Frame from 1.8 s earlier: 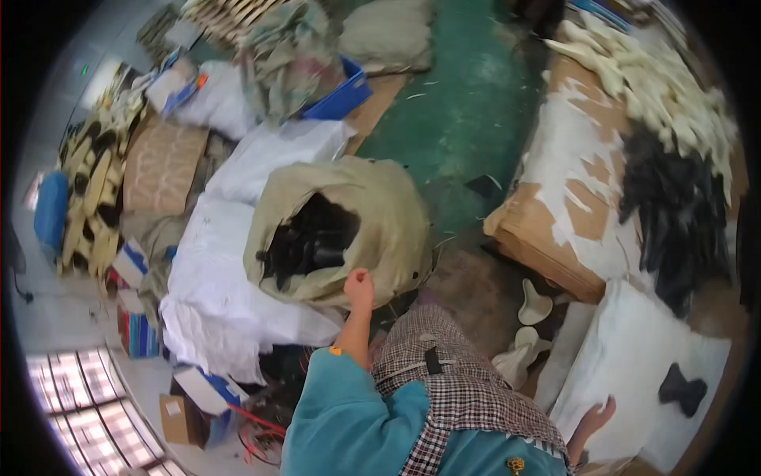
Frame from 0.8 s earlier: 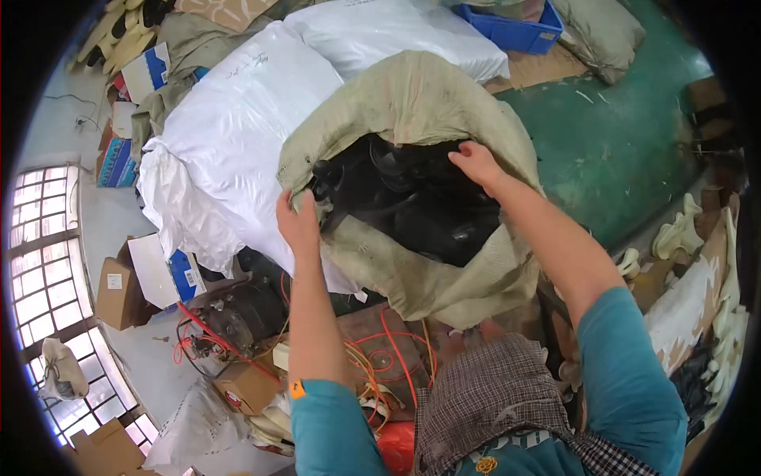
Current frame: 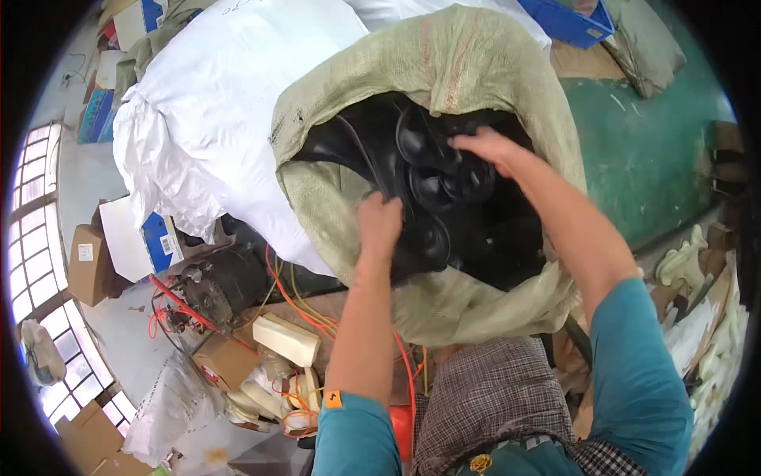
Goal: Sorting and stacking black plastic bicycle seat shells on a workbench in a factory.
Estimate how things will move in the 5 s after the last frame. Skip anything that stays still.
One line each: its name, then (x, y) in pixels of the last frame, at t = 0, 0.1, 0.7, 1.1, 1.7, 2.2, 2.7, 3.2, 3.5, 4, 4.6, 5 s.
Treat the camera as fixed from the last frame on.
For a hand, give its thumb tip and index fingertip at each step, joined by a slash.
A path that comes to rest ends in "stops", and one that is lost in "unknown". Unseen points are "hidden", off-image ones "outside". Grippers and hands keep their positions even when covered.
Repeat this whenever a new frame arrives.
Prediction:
bunch of black seat shells: (422, 178) (432, 189) (420, 224) (609, 288) outside outside outside outside outside stops
left hand: (396, 197)/(393, 200) (421, 221)/(412, 222) (401, 340)/(392, 320) (483, 391)/(485, 368) outside outside outside outside outside outside outside outside
right hand: (453, 141)/(464, 139) (479, 164)/(483, 162) (479, 306)/(476, 285) (555, 413)/(557, 387) outside outside outside outside outside outside outside outside

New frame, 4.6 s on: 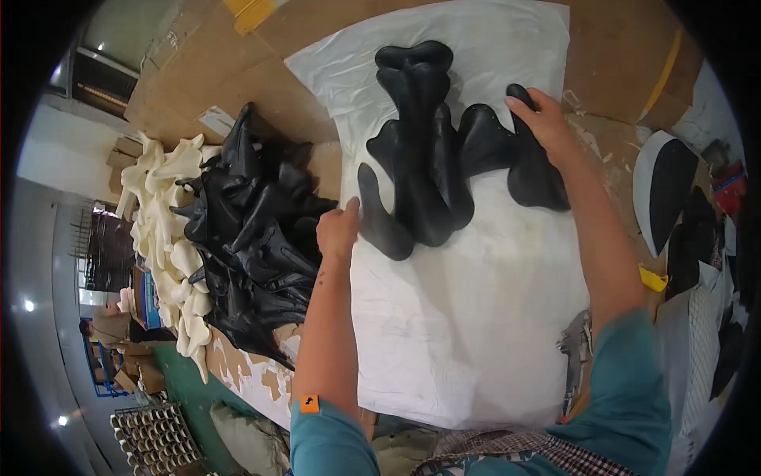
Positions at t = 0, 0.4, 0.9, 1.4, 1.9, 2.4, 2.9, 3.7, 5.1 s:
black plastic seat shell: (380, 220) (388, 221) (403, 222) (431, 225) (433, 228) hidden hidden hidden (420, 245)
black plastic seat shell: (534, 161) (524, 171) (536, 155) (505, 102) (498, 113) stops
black plastic seat shell: (484, 143) (484, 143) (532, 130) (485, 104) hidden hidden hidden hidden hidden
left hand: (353, 195)/(356, 226) (402, 203)/(376, 191) (409, 177)/(376, 179) (439, 186)/(400, 169) (442, 231)/(402, 202) (364, 454)/(361, 452) outside outside outside
right hand: (508, 105)/(515, 104) (496, 135)/(498, 129) (490, 168)/(477, 149) (491, 62)/(514, 55) (536, 179)/(539, 157) (351, 417)/(349, 415) outside outside outside

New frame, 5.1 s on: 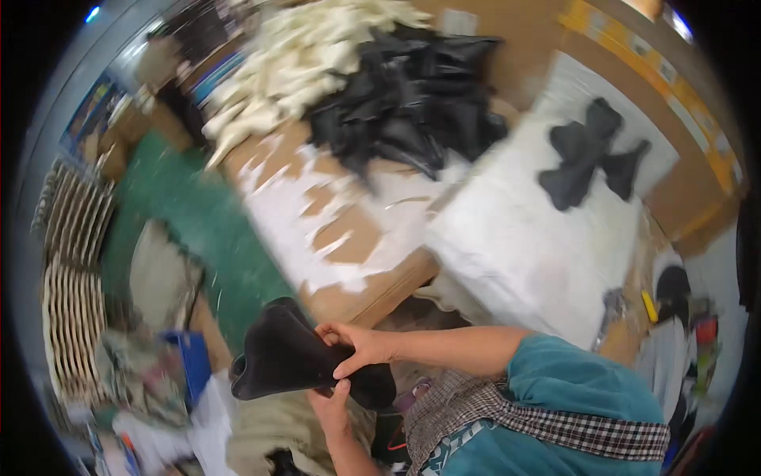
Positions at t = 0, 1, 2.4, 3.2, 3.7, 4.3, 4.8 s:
olive woven sack: (297, 434) (297, 434) (312, 451) (310, 434) stops
small bunch of black seat shells: (303, 357) (629, 175) hidden hidden hidden hidden hidden
bunch of black seat shells: hidden hidden outside outside (294, 471) (296, 466) (291, 472)
left hand: (346, 380)/(314, 359) (446, 332)/(425, 314) (343, 472)/outside outside/(319, 475) (316, 436)/(328, 433) (319, 451)/(319, 435) (322, 459)/(321, 445)
right hand: (340, 378)/(314, 339) (619, 194)/(637, 198) (318, 432)/(313, 426) (305, 426)/(288, 428) (304, 424)/(284, 423) (305, 422)/(289, 422) (302, 431)/(294, 429)

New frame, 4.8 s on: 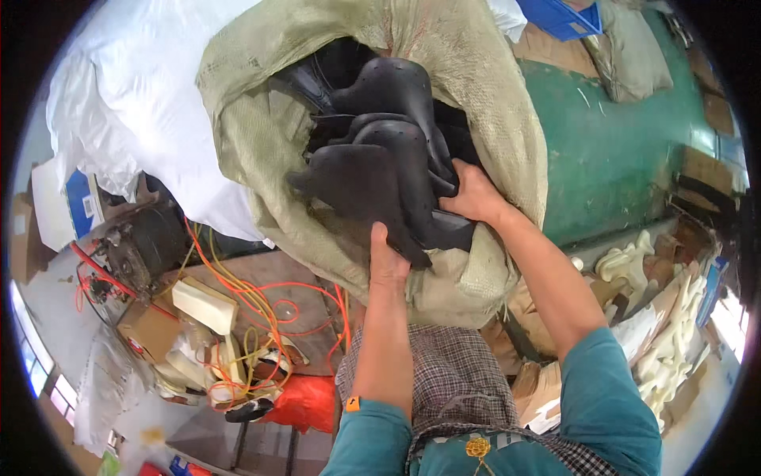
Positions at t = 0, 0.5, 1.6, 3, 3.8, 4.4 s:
olive woven sack: (380, 149) (380, 149) (380, 149) (380, 149) (401, 137) (360, 127)
bunch of black seat shells: (380, 167) hidden outside outside hidden hidden
left hand: (372, 219)/(387, 200) (75, 383)/(97, 280) outside (469, 452)/(481, 438) (329, 231)/(329, 211) (354, 212)/(352, 200)

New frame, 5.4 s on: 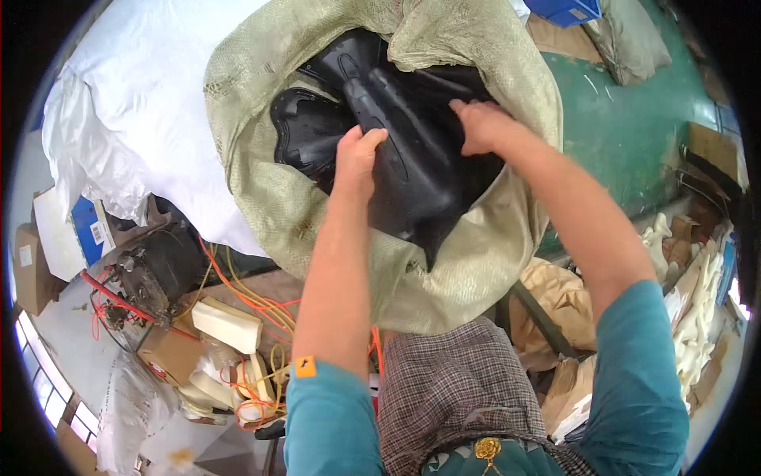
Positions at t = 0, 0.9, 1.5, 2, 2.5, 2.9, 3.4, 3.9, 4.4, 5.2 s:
olive woven sack: (386, 155) (386, 155) (419, 154) (420, 159) (420, 159) (420, 159) (420, 159) (420, 159) hidden hidden
bunch of black seat shells: (410, 155) (431, 223) (457, 182) (460, 168) (471, 185) (462, 199) hidden outside outside outside
left hand: (389, 129)/(391, 123) (361, 217)/(381, 205) (441, 175)/(432, 171) (451, 182)/(450, 182) (456, 187)/(464, 183) (450, 212)/(425, 181) unknown
right hand: (471, 148)/(463, 111) (481, 225)/(459, 200) (538, 72)/(541, 60) (501, 107)/(504, 90) (491, 150)/(492, 151) (502, 216)/(512, 169) unknown

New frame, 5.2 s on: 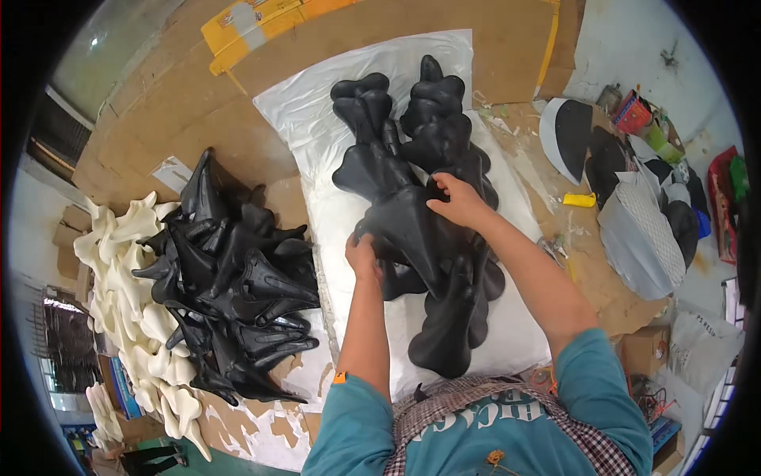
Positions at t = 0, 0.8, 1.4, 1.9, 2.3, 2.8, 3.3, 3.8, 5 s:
black plastic seat shell: (392, 274) (341, 307) (349, 328) (352, 271) (396, 237) (270, 252) (269, 278) stops
black plastic seat shell: (410, 228) (464, 227) (488, 340) (488, 340) (488, 340) (488, 340) (491, 338) (464, 299) hidden
metal spray gun: (553, 250) (553, 250) (542, 255) (600, 312) (612, 349) (607, 359) (589, 357) (598, 429) outside
left hand: (368, 235)/(353, 233) (331, 344)/(322, 328) (340, 365)/(341, 357) (373, 343)/(358, 314) (417, 309)/(403, 283) (300, 320)/(311, 302) (462, 326)/(448, 314) (384, 277)/(382, 270) (415, 318)/(418, 303)
right hand: (428, 204)/(436, 177) (519, 211)/(518, 196) (540, 276)/(551, 250) (597, 332)/(592, 298) (597, 370)/(603, 325) (601, 375)/(600, 340) (582, 375)/(582, 336) (586, 441)/(591, 412) outside/(563, 475)

